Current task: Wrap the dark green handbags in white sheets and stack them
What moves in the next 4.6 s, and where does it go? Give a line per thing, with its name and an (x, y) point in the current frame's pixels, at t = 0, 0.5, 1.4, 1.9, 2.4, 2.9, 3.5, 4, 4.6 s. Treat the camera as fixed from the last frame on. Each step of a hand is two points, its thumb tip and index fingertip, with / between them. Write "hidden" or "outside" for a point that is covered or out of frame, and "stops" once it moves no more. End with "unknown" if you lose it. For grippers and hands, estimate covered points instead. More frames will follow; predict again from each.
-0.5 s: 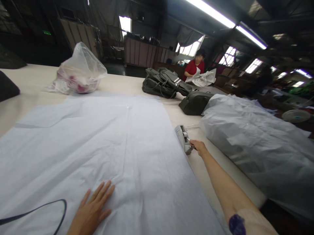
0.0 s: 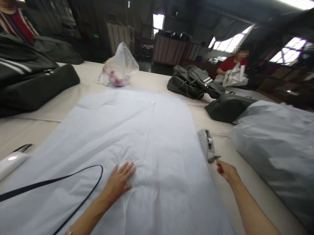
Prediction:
white wrapping sheet: (125, 147) (125, 147) (125, 147) (125, 147) (125, 147) (125, 147) (114, 157) (112, 167) (113, 168)
left hand: (123, 184)/(135, 170) (131, 187)/(136, 169) (133, 187)/(137, 170) (130, 180)/(132, 162) (138, 154)/(138, 142) (138, 178)/(140, 160) outside outside outside

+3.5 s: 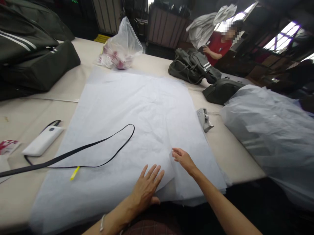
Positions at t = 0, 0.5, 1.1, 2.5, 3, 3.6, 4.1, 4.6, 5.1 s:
white wrapping sheet: (135, 127) (138, 132) (136, 134) (128, 136) (129, 136) (133, 136) (135, 137) (132, 138) (134, 135)
left hand: (159, 200)/(164, 171) (144, 177)/(150, 170) (151, 190)/(153, 188) (137, 203)/(134, 205) (131, 206)/(128, 206) (161, 198)/(162, 190) (156, 188)/(159, 168) (155, 191)/(159, 168) (155, 185)/(159, 169)
right hand: (171, 153)/(171, 150) (167, 176)/(164, 173) (164, 188)/(164, 183) (165, 213)/(168, 212) (157, 176)/(157, 160) (157, 178)/(157, 162) (157, 178)/(157, 162) (162, 160)/(161, 149) (151, 117)/(154, 111)

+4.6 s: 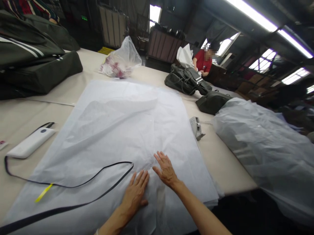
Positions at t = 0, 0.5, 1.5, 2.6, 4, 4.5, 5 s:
white wrapping sheet: (125, 144) (129, 140) (127, 129) (125, 135) stops
left hand: (144, 200)/(150, 176) (145, 194)/(149, 176) (150, 167)/(151, 145) (146, 163)/(149, 145) (151, 165)/(152, 145) (151, 167)/(152, 146) (150, 168)/(152, 146)
right hand: (153, 166)/(153, 154) (146, 123)/(149, 117) (148, 141)/(148, 128) (200, 129)/(202, 131) (155, 171)/(157, 171) (159, 172)/(159, 171) (164, 173)/(165, 168)

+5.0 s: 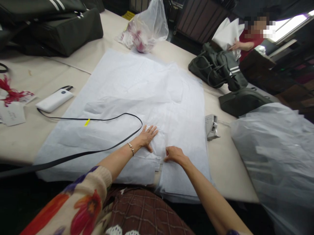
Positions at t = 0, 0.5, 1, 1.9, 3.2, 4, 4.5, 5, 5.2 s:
white wrapping sheet: (132, 114) (132, 114) (132, 114) (132, 114) (132, 114) (140, 108) (135, 103) (141, 99) (144, 94)
left hand: (151, 151)/(158, 132) (153, 154)/(161, 138) (146, 177)/(160, 158) (156, 131)/(161, 124) (159, 135)/(161, 122) (145, 118)/(149, 113) (144, 97)/(144, 97) (146, 75)/(144, 73) (149, 62)/(151, 69)
right hand: (164, 160)/(166, 156) (157, 156)/(163, 155) (184, 149)/(185, 151) (218, 131)/(216, 133) (163, 122)/(167, 121) (156, 123)/(158, 114) unknown

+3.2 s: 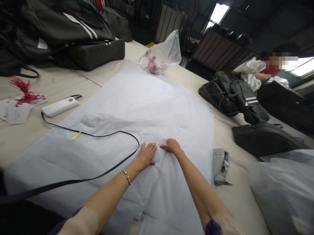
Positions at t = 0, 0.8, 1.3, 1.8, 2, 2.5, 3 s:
white wrapping sheet: (137, 134) (140, 126) (137, 120) (144, 117) (147, 113) (154, 109) (151, 109)
left hand: (154, 163)/(158, 148) (141, 139)/(147, 134) (146, 116)/(147, 115) (153, 95)/(152, 92) (158, 84)/(159, 90) (155, 73)/(159, 82) unknown
right hand: (161, 148)/(166, 148) (153, 147)/(157, 138) unknown

